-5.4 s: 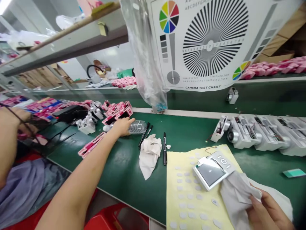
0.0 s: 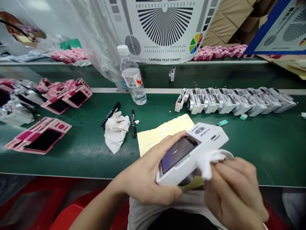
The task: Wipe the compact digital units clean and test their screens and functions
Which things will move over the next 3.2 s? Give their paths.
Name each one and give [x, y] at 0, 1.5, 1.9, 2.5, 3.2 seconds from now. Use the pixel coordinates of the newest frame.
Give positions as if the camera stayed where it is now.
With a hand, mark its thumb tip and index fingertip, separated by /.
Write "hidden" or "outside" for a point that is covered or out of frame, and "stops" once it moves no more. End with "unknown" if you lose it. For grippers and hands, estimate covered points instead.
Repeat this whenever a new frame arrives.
white wiping cloth: [210, 162] [212, 141] [207, 135] [212, 138] [219, 132]
white compact camera: [191, 153] [186, 171] [191, 166] [178, 160] [166, 153]
left hand: [185, 194]/[188, 131] [217, 217]/[167, 146] [235, 226]/[174, 142] unknown
right hand: [195, 183]/[182, 178] [208, 154]/[198, 142] [205, 149]/[197, 140] [220, 119]/[208, 118] [195, 196]/[189, 146]

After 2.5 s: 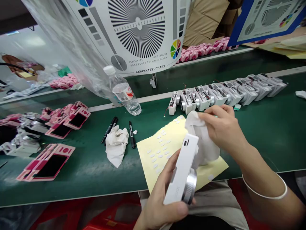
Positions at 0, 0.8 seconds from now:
white wiping cloth: [202, 137] [207, 130]
white compact camera: [170, 165] [159, 160]
right hand: [206, 117]/[197, 118] [191, 198]/[183, 149]

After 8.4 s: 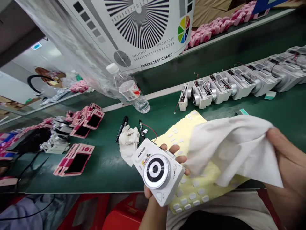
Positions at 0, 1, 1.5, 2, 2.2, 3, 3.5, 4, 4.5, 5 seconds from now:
white wiping cloth: [234, 148] [220, 151] stops
white compact camera: [158, 171] [162, 162] [194, 168] [196, 176] [195, 174] [196, 174] [189, 130] [188, 131] [185, 135] [185, 131]
left hand: [146, 198]/[163, 147] [184, 170]/[168, 147] [180, 173]/[163, 147] [183, 180]/[171, 160] [183, 180]/[169, 155] [186, 181]/[169, 155] [186, 140]/[173, 119] [187, 137]/[177, 121] [173, 139]/[177, 129] [180, 131]/[179, 131]
right hand: [271, 135]/[260, 122] [213, 168]/[209, 145] [222, 165]/[213, 139] [219, 180]/[214, 151] [219, 185]/[211, 151] [233, 187]/[213, 153] [210, 113]/[197, 115] [201, 108]/[193, 120] [197, 113]/[192, 127] [196, 117]/[192, 114]

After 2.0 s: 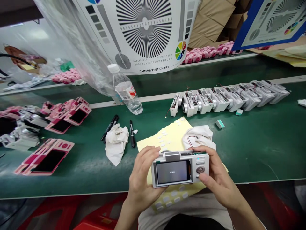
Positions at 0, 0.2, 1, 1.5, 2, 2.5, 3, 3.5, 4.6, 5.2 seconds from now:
white compact camera: [180, 169] [179, 169] [181, 168] [178, 128] [175, 126] [173, 130] [174, 127] [173, 126] [172, 125] [170, 121]
left hand: [168, 175]/[160, 154] [168, 176]/[158, 151] [170, 177]/[159, 151] [174, 140]/[165, 121] [175, 138]/[167, 124] [164, 137]/[167, 131] [170, 132]/[168, 134] [166, 131]/[167, 134] [171, 141]/[167, 138] [172, 138]/[161, 124]
right hand: [198, 173]/[195, 149] [197, 178]/[193, 149] [206, 175]/[195, 151] [195, 118]/[185, 120] [189, 115]/[181, 125] [185, 119]/[180, 130] [184, 121]/[181, 120] [184, 128]/[182, 120] [187, 129]/[183, 122] [186, 119]/[190, 122]

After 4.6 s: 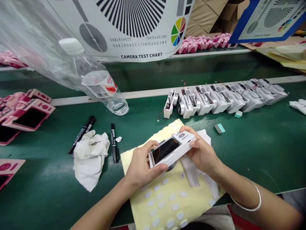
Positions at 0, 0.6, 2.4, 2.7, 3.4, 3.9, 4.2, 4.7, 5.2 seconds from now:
white compact camera: [172, 149] [168, 139] [152, 73] [150, 72] [142, 69] stops
white compact camera: [170, 104] [170, 104] [170, 104] [170, 104] [170, 104] [161, 111] [154, 114] [152, 108] [165, 136]
tiny black memory card: hidden hidden hidden hidden hidden hidden hidden [177, 135] [185, 132]
left hand: [169, 167]/[161, 151] [167, 152]/[153, 133] [154, 76]/[151, 71] [159, 75]/[154, 70] [155, 100]/[175, 97] [162, 109]/[163, 104] [154, 113]/[155, 101] [149, 110]/[147, 102] [171, 149]/[164, 129]
right hand: [189, 144]/[182, 131] [188, 130]/[191, 133] unknown

